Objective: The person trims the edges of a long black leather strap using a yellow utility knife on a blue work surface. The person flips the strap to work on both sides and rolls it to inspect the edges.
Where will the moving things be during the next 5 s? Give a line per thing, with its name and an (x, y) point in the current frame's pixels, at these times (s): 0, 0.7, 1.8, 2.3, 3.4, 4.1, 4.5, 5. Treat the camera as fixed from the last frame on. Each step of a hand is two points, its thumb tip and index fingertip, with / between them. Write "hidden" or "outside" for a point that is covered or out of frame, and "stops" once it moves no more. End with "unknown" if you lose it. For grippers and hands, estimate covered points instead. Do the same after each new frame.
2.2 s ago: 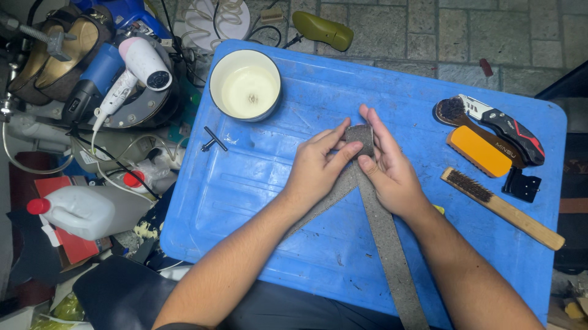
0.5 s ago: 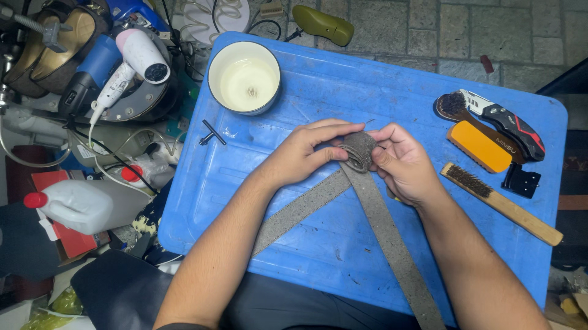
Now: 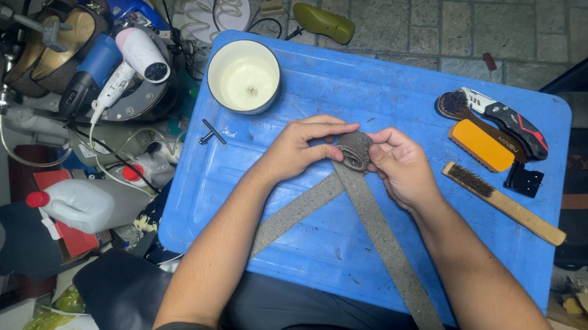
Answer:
grey leather strap with holes and dark patches: (355, 153) (359, 148) (361, 138) (369, 137) (356, 134) (365, 136) (364, 135) (366, 144)
left hand: (341, 159)/(356, 127) (344, 146)/(356, 122) (358, 144)/(362, 118) (365, 166)/(361, 110) (341, 146)/(348, 117) (360, 150)/(341, 105) (359, 148)/(357, 103) (357, 160)/(364, 122)
right hand: (371, 145)/(365, 140) (380, 150)/(381, 142) (364, 151)/(384, 107) (375, 147)/(377, 108) (379, 140)/(366, 120) (379, 146)/(377, 113) (373, 145)/(374, 110) (381, 136)/(365, 125)

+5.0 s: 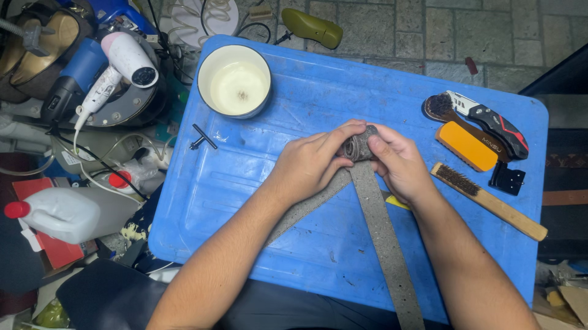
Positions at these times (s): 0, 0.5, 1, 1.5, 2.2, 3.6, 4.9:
grey leather strap with holes and dark patches: (360, 147) (375, 138) (365, 148) (361, 148) (359, 143) (360, 139) (362, 138)
left hand: (352, 163)/(358, 125) (357, 151)/(342, 118) (364, 160)/(356, 119) (357, 165)/(361, 128) (357, 165)/(349, 118) (356, 165)/(349, 109) (353, 158)/(341, 105)
right hand: (374, 140)/(358, 129) (372, 150)/(381, 120) (363, 169)/(368, 145) (370, 149)/(362, 120) (361, 164)/(367, 136) (366, 149)/(368, 113) (355, 152)/(377, 108)

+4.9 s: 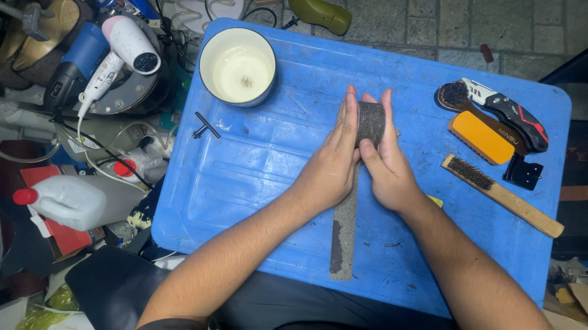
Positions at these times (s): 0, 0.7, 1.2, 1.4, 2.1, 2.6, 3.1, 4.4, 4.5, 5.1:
grey leather strap with holes and dark patches: (369, 126) (366, 129) (359, 129) (364, 132) (368, 134) (369, 134) (377, 140) (402, 173) (400, 173) (407, 182)
left hand: (359, 148)/(347, 91) (353, 130)/(354, 102) (358, 143)/(362, 99) (363, 160)/(371, 102) (364, 159)/(365, 107) (360, 147)/(355, 92) (379, 170)/(374, 108) (388, 192)/(400, 146) (390, 192)/(399, 145) (388, 179)/(407, 152)
right hand: (362, 142)/(386, 95) (360, 155)/(376, 111) (388, 140)/(373, 105) (372, 143)/(372, 106) (371, 162)/(386, 105) (359, 167)/(376, 129) (397, 152)/(379, 106) (390, 198)/(414, 142) (390, 196)/(405, 150) (386, 199)/(409, 162)

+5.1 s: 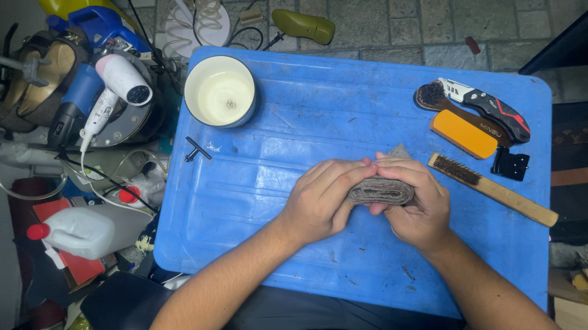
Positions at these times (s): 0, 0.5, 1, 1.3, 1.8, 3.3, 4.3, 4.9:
grey leather strap with holes and dark patches: (380, 192) (438, 167) (503, 191) outside hidden hidden hidden hidden
plain grey leather strap: (399, 152) (390, 169) (241, 193) (233, 191) (371, 193) (303, 216) (314, 205) (313, 204)
yellow utility knife: (397, 200) (397, 200) (397, 200) (397, 200) (397, 200) (401, 192) (371, 147) (353, 166)
left hand: (361, 190)/(373, 164) (363, 201)/(353, 139) (229, 197)/(220, 187) (221, 185)/(213, 176) (356, 163)/(353, 159) (326, 206)/(331, 149) (330, 215)/(350, 125) (331, 215)/(350, 122)
right hand: (365, 209)/(380, 171) (426, 193)/(448, 144) (537, 190)/(510, 186) outside/(583, 205) (437, 196)/(460, 168) (401, 203)/(405, 200) (363, 155)/(363, 146) (353, 170)/(350, 160)

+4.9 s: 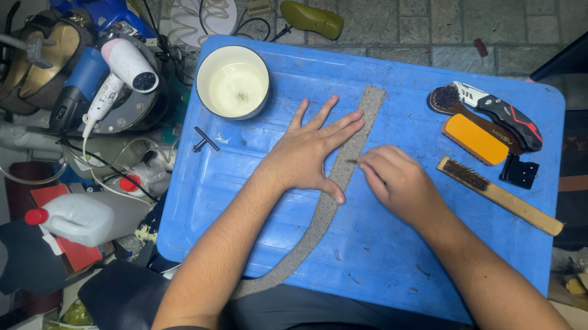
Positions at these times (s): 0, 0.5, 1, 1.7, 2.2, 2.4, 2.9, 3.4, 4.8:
plain grey leather strap: (329, 201) (329, 202) (332, 202) (331, 204) (331, 203) (331, 204) (329, 204) (329, 206) (315, 207)
yellow utility knife: (361, 164) (379, 147) (370, 139) (369, 153) (367, 151) (358, 171) (356, 173) (363, 156) (357, 165)
left hand: (338, 212)/(363, 120) (339, 213)/(363, 121) (341, 212)/(362, 117) (341, 212)/(361, 117) (339, 213)/(360, 119) (338, 214)/(358, 118) (338, 213)/(359, 119) (339, 214)/(360, 119) (335, 184)/(325, 153)
right hand: (364, 168)/(362, 158) (373, 152)/(376, 139) (375, 146)/(374, 137) (371, 158)/(369, 147) (370, 156)/(368, 148) (365, 173)/(360, 163) (363, 173)/(360, 167) (368, 157)/(364, 151) (358, 173)/(361, 165)

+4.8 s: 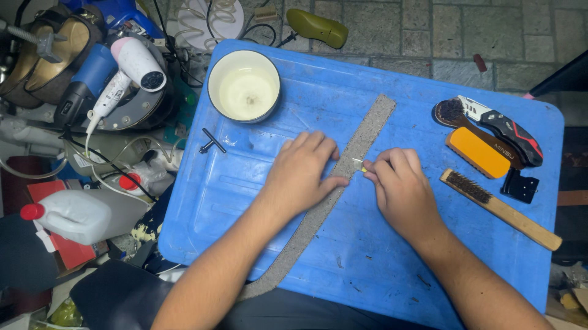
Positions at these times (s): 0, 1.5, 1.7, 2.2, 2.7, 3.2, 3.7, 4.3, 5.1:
plain grey leather strap: (322, 207) (340, 185) stops
yellow utility knife: (365, 168) (352, 182) (356, 166) (357, 166) (350, 183) (355, 164) (370, 146) (355, 175) (367, 156)
left hand: (343, 186)/(333, 155) (337, 210)/(339, 190) (338, 210)/(337, 190) (337, 211)/(338, 193) (336, 210)/(338, 192) (337, 214)/(337, 192) (336, 215)/(339, 196) stops
right hand: (365, 176)/(369, 168) (358, 183)/(360, 182) (360, 171)/(362, 169) (362, 173)/(362, 171) (357, 180)/(358, 178) (358, 169)/(362, 168) (371, 150)/(377, 150) (362, 173)/(366, 171) (369, 166)/(372, 165)

